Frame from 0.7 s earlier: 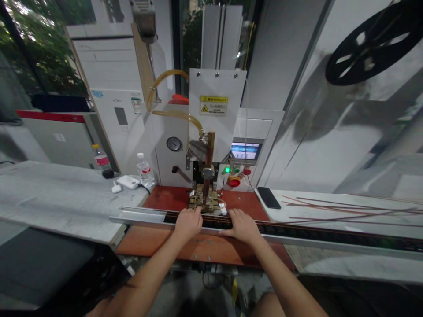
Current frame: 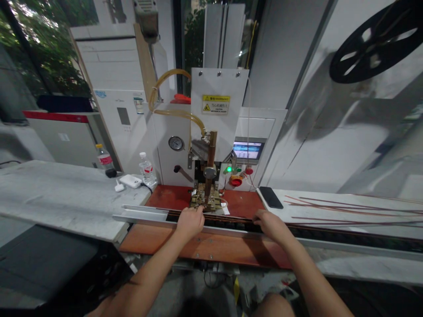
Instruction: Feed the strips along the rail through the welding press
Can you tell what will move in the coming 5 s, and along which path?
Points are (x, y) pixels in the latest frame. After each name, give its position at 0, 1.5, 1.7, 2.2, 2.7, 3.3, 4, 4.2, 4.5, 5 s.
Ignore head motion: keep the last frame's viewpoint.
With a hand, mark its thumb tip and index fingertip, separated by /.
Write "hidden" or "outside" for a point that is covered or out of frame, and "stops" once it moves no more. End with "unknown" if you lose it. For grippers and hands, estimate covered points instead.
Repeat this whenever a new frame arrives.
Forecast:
left hand: (202, 214)/(202, 209) (202, 214)/(202, 209) (203, 216)/(203, 208) (197, 215)/(197, 208) (195, 215)/(196, 208) (205, 214)/(202, 216) (201, 214)/(197, 216) stops
right hand: (258, 221)/(254, 223) (201, 227)/(203, 214) (201, 228)/(204, 215) (199, 231)/(208, 216) (196, 231)/(208, 218) (201, 228)/(206, 214) (202, 231)/(214, 216) (202, 231)/(214, 217) (198, 231)/(206, 218) (195, 226)/(203, 218)

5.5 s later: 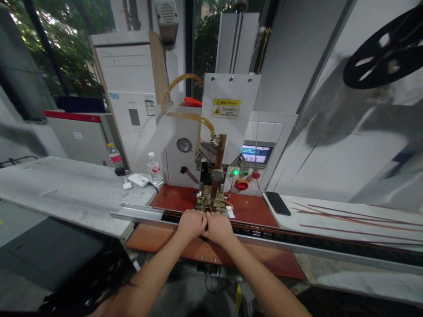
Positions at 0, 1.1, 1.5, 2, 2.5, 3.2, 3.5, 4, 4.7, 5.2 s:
left hand: (205, 216)/(202, 218) (196, 215)/(198, 208) (210, 217)/(205, 220) (209, 216)/(205, 220) (206, 216)/(203, 219) (201, 215)/(197, 218) stops
right hand: (202, 227)/(207, 220) (207, 233)/(217, 220) (205, 231)/(214, 221) (204, 228)/(210, 221) (205, 236)/(212, 218) (206, 233)/(217, 221) (199, 232)/(210, 220) (197, 231)/(207, 219) stops

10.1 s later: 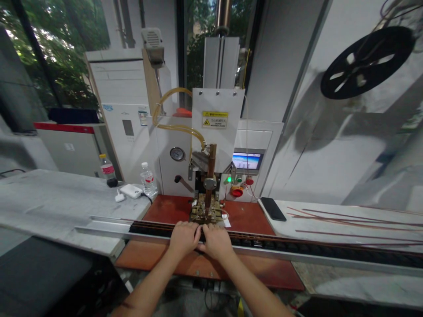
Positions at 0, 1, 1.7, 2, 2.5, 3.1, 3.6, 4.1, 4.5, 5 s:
right hand: (195, 243)/(205, 233) (196, 245)/(206, 232) (197, 246)/(209, 233) (200, 250)/(207, 225) (205, 250)/(214, 232) (204, 248)/(215, 232) (197, 248)/(207, 231) (192, 248)/(203, 232) (190, 246)/(200, 232) (190, 244)/(198, 231)

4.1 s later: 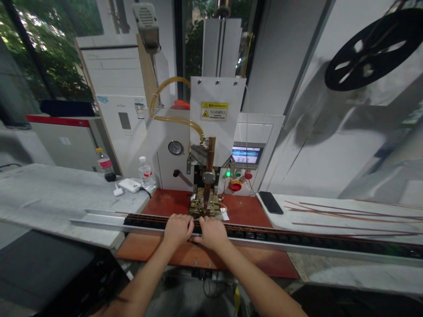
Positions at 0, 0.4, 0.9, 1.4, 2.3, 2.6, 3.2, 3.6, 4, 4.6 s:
left hand: (193, 221)/(190, 224) (193, 221)/(190, 224) (193, 220)/(190, 224) (190, 220)/(188, 224) (197, 219)/(195, 223) (204, 220)/(200, 224) (203, 221)/(200, 225) (203, 221)/(199, 225) (201, 220)/(198, 224) (193, 218)/(189, 223)
right hand: (190, 239)/(201, 224) (189, 238)/(198, 224) (188, 236)/(197, 224) (186, 237)/(193, 221) (198, 237)/(209, 225) (199, 237)/(209, 225) (196, 235)/(206, 225) (197, 235)/(206, 226) (199, 240)/(204, 223) (202, 240)/(212, 222)

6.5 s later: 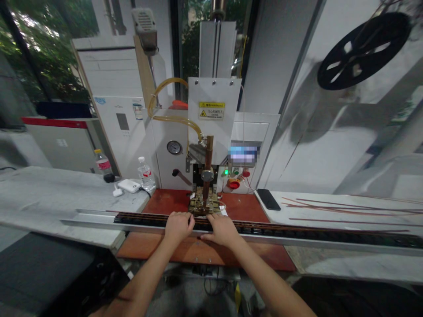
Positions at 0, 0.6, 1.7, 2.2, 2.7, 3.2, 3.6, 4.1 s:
long aluminium rail with black and copper strips: (246, 231) (244, 230) (244, 231) (242, 232) (240, 230) (239, 229) stops
right hand: (201, 238)/(207, 220) (189, 231)/(197, 221) (195, 232)/(202, 222) (195, 235)/(206, 223) stops

